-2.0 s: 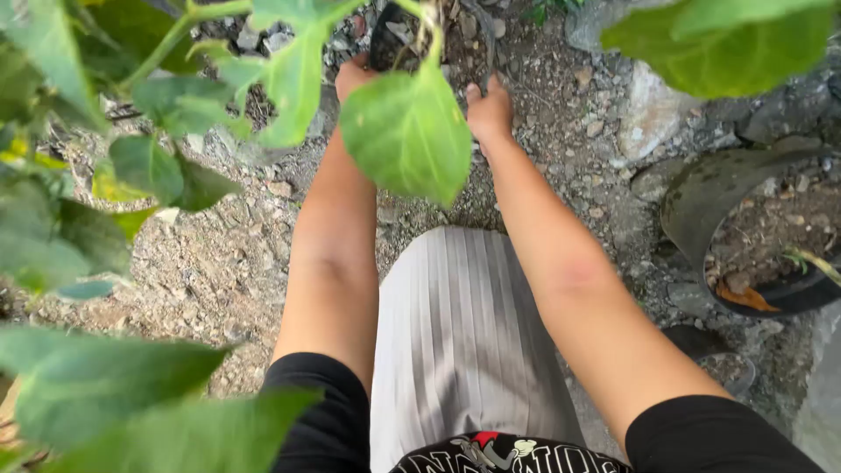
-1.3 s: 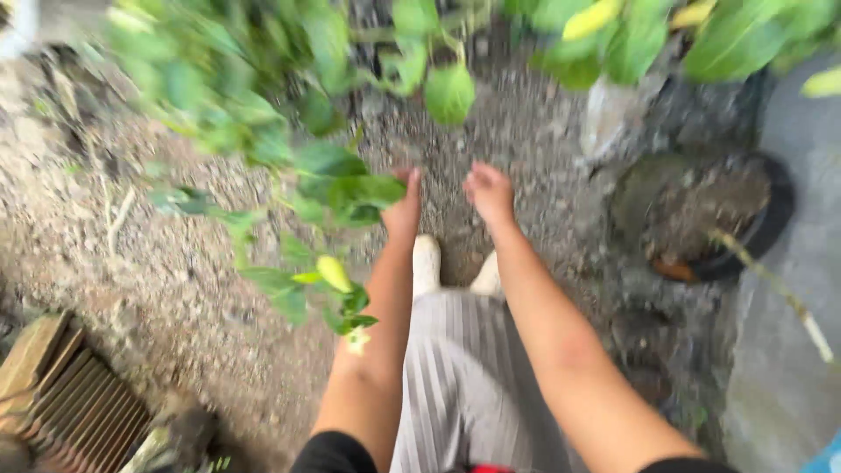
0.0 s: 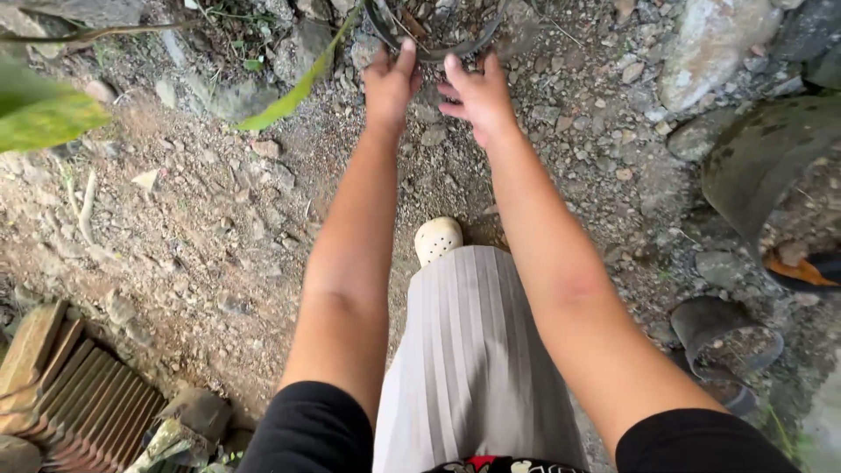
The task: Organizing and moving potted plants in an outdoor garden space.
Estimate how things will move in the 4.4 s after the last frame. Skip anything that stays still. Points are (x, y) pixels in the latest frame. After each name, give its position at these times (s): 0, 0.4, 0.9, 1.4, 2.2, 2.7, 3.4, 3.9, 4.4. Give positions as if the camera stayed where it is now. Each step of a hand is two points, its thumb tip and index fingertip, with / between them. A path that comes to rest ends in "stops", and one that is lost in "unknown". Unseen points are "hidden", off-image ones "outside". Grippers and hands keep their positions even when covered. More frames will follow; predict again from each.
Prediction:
dark pot with broad-leaved chili plant: (432, 18) outside stops
black pot with small-leaved branching shrub: hidden hidden hidden (246, 472) (246, 472) (246, 472) (246, 472) (246, 472) (278, 469)
left hand: (410, 44)/(407, 49) (454, 170)/(464, 158) (394, 383)/(367, 328) outside outside outside outside outside (294, 462)/(301, 460)
right hand: (447, 60)/(467, 48) (469, 184)/(470, 157) (442, 472)/(411, 384) outside outside outside outside (270, 465)/(274, 459) (264, 437)/(262, 430)

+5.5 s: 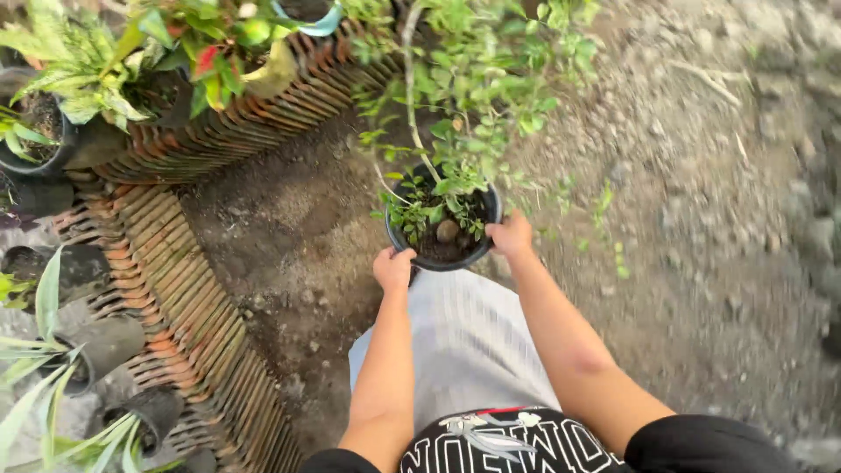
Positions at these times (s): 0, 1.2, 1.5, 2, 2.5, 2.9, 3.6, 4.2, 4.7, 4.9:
black pot with small-leaved branching shrub: (443, 219) outside outside outside outside outside outside (840, 396) (837, 400) outside
left hand: (412, 257)/(405, 255) outside outside outside outside outside (821, 378)/(815, 370) (783, 371)/(783, 363) (812, 359)/(812, 354) (812, 360)/(812, 356)
right hand: (490, 234)/(502, 226) outside outside outside outside outside outside (815, 423)/(814, 425) (809, 441)/(802, 435) (825, 433)/(819, 439)

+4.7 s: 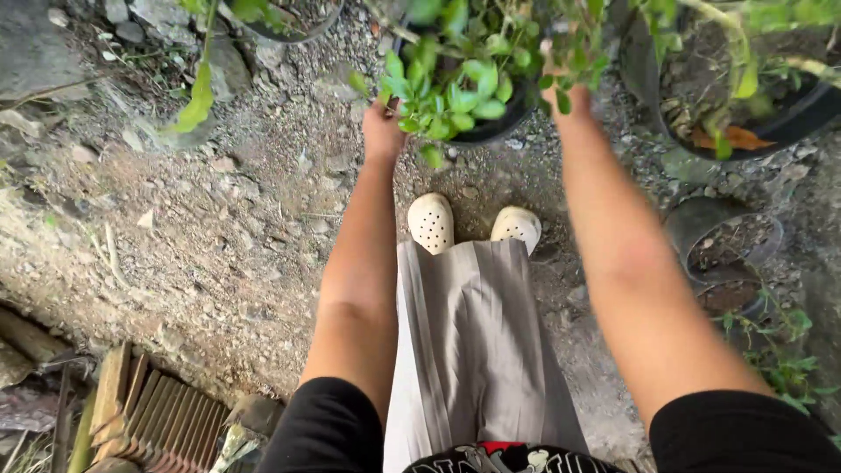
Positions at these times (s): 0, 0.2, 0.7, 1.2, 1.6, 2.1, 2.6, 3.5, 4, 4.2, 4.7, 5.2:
left hand: (404, 105)/(398, 92) (407, 102)/(402, 91) (397, 92)/(400, 86) (407, 123)/(405, 125) (419, 237)/(409, 241) outside outside outside outside outside outside outside
right hand: (577, 47)/(573, 32) (539, 85)/(561, 63) (520, 107)/(546, 84) (529, 127)/(542, 117) (498, 238)/(505, 215) (490, 472)/(491, 457) outside outside outside outside outside outside

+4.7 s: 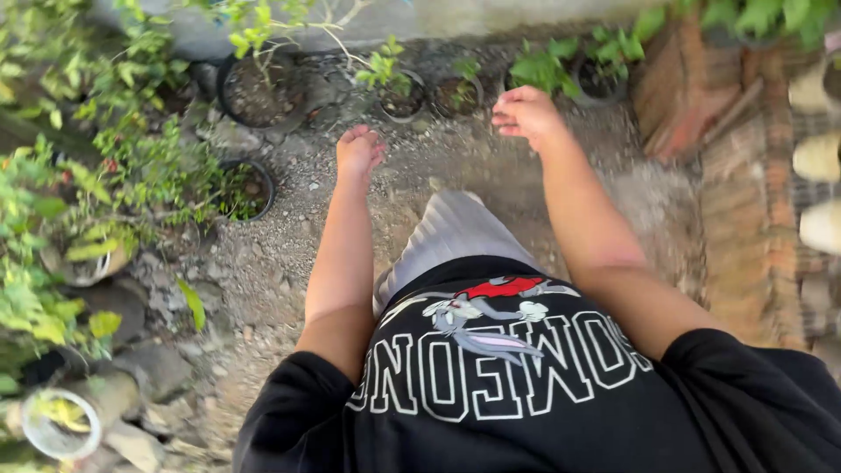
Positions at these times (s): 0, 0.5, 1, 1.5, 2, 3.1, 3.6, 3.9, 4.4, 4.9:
left hand: (375, 131)/(369, 126) (434, 137)/(432, 130) (533, 114)/(529, 107) (737, 119)/(734, 113) outside outside outside outside outside outside
right hand: (500, 105)/(501, 100) (547, 169)/(549, 168) (632, 159)/(633, 151) (828, 174)/(807, 178) outside outside outside outside outside outside

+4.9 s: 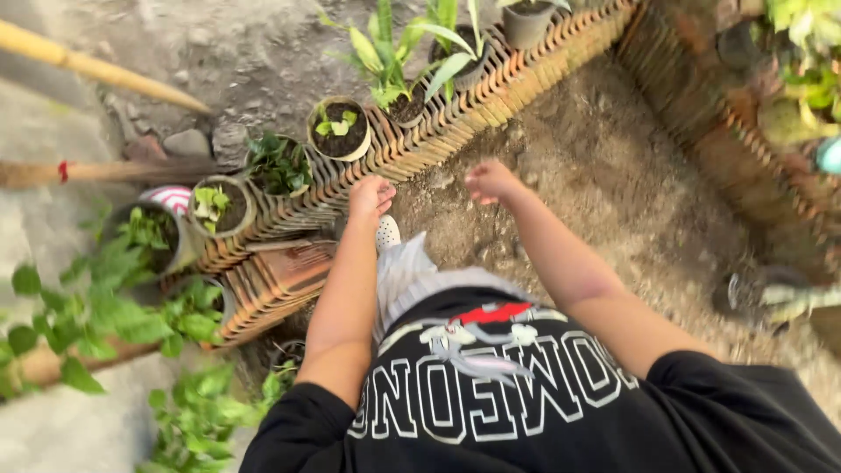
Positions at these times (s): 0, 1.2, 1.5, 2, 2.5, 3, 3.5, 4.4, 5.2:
left hand: (379, 170)/(380, 170) (474, 54)/(476, 59) (564, 52)/(563, 62) (697, 27)/(692, 35) outside outside (800, 51)/(782, 62) (809, 45)/(786, 53) (763, 62)/(765, 76)
right hand: (465, 177)/(466, 175) (537, 91)/(538, 92) (643, 86)/(640, 87) (762, 98)/(758, 100) outside outside (824, 98)/(818, 103) (778, 115)/(771, 115) (808, 120)/(805, 124)

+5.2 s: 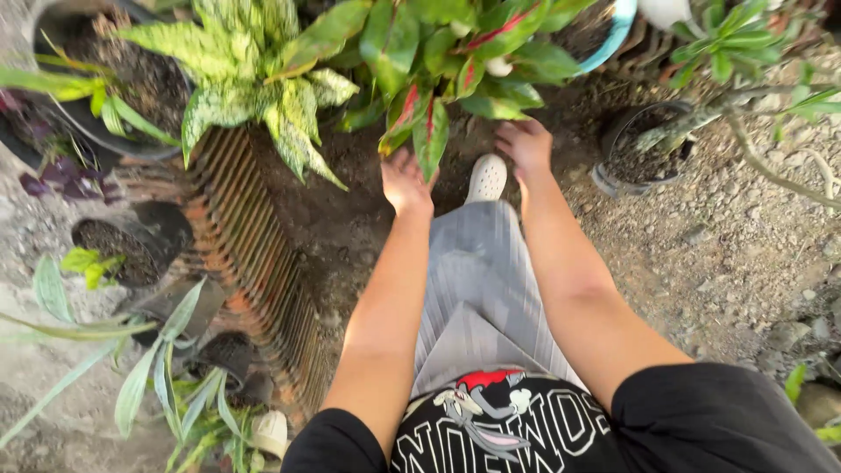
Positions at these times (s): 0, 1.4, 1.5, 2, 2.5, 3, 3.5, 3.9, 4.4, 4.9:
left hand: (386, 161)/(409, 147) (530, 123)/(530, 119) (541, 112)/(539, 109) (546, 131)/(542, 122) (562, 135)/(542, 121) (593, 192)/(580, 170) (621, 168)/(614, 139) (651, 139)/(644, 118) (807, 162)/(781, 133) outside
right hand: (505, 124)/(510, 112) (621, 35)/(613, 10) (618, 36)/(611, 1) (617, 61)/(626, 53) (661, 116)/(673, 103) (802, 173)/(809, 161) outside outside outside outside

